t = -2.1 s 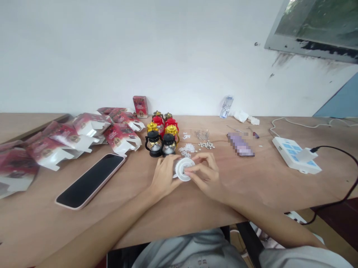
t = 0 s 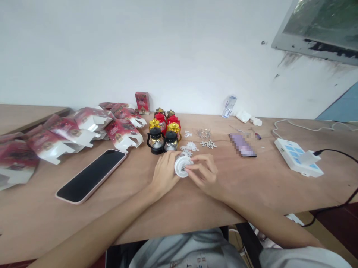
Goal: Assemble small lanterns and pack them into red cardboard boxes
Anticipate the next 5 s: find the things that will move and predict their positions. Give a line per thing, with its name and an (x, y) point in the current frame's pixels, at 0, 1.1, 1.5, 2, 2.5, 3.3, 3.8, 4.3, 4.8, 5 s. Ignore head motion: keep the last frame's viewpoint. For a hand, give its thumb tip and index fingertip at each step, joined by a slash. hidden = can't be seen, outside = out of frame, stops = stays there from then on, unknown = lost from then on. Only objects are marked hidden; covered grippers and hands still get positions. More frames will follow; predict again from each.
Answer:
right hand: (190, 169)/(187, 170) (199, 150)/(198, 150) (196, 152)/(196, 150) (195, 152)/(192, 150) (194, 153)/(190, 151) (196, 151)/(196, 152) (188, 166)/(186, 168) (185, 168)/(190, 159) (197, 153)/(195, 150) (199, 151)/(197, 147)

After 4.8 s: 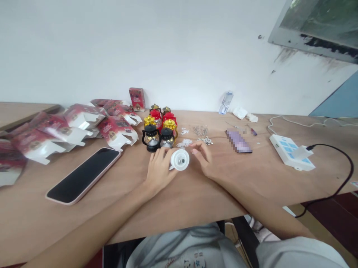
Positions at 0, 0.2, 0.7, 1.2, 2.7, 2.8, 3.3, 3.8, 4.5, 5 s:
small white battery cover: hidden (193, 151) (192, 149) (184, 160) (182, 163) (182, 163) (181, 162) (181, 162) (181, 162) hidden
right hand: (193, 151)/(192, 147) (195, 148)/(193, 144) (193, 148)/(193, 146) (188, 161)/(184, 159) (187, 163)/(183, 160) (188, 166)/(180, 163) (187, 171)/(171, 173) (188, 164)/(181, 159) (188, 166)/(182, 162) (193, 132)/(188, 131)

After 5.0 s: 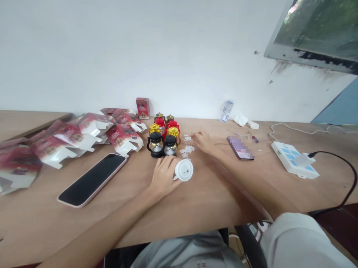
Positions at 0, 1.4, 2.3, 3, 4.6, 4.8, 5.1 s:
right hand: (195, 139)/(191, 138) (183, 140)/(183, 140) (198, 155)/(200, 153) (190, 183)/(189, 192) unknown

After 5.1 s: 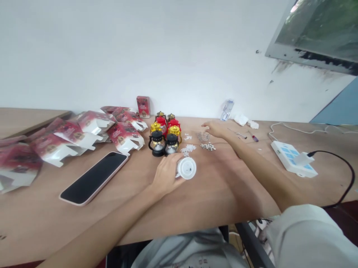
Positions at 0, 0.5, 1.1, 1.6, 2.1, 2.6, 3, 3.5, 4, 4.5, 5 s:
white mini lantern: (186, 168) (184, 169) (184, 169) (184, 169) (183, 169) (183, 169) (184, 169) (182, 160) stops
thin metal wire handle: hidden hidden hidden hidden (208, 129) (210, 131) (216, 133) (208, 146) (203, 149) stops
left hand: (187, 172)/(184, 157) (185, 171)/(185, 158) (184, 171)/(185, 159) (184, 170)/(184, 160) (183, 170)/(184, 160) (182, 169)/(184, 159) (186, 170)/(184, 162) (183, 163)/(171, 155) (179, 158)/(169, 156) stops
right hand: (206, 129)/(201, 127) (208, 133)/(205, 136) (208, 141)/(207, 140) (207, 137)/(207, 137) (213, 125)/(210, 125) (214, 129)/(212, 130) (219, 129)/(217, 130) (211, 139)/(210, 143) (205, 149)/(206, 152) stops

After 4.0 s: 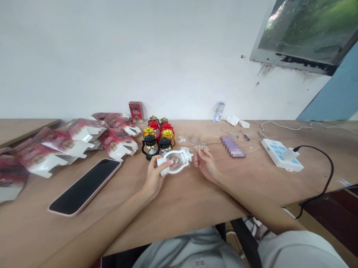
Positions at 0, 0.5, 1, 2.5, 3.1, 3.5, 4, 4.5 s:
white mini lantern: (175, 162) (175, 162) (176, 162) (178, 164) (181, 168) (181, 169) (180, 167) (188, 176)
left hand: (172, 161)/(162, 159) (172, 161)/(163, 159) (172, 161)/(164, 159) (174, 164)/(170, 159) (179, 168)/(172, 166) (182, 172)/(171, 168) (181, 169)/(170, 165) (191, 181)/(185, 167)
right hand: (197, 151)/(199, 154) (199, 150)/(200, 153) (198, 151)/(199, 153) (196, 153)/(196, 155) (193, 154)/(194, 157) (193, 154)/(194, 157) (198, 149)/(197, 152) (189, 175)/(185, 175)

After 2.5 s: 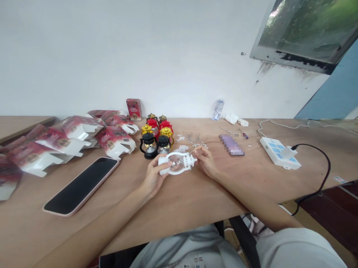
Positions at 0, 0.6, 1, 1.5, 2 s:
white mini lantern: (177, 163) (179, 166) (180, 168) (178, 165) (187, 175)
left hand: (173, 163)/(169, 157) (177, 167)/(170, 165) (180, 171)/(170, 166) (179, 167)/(169, 163) (190, 179)/(184, 166)
right hand: (195, 151)/(195, 154) (192, 152)/(193, 156) (192, 153)/(192, 155) (196, 148)/(195, 151) (188, 174)/(184, 173)

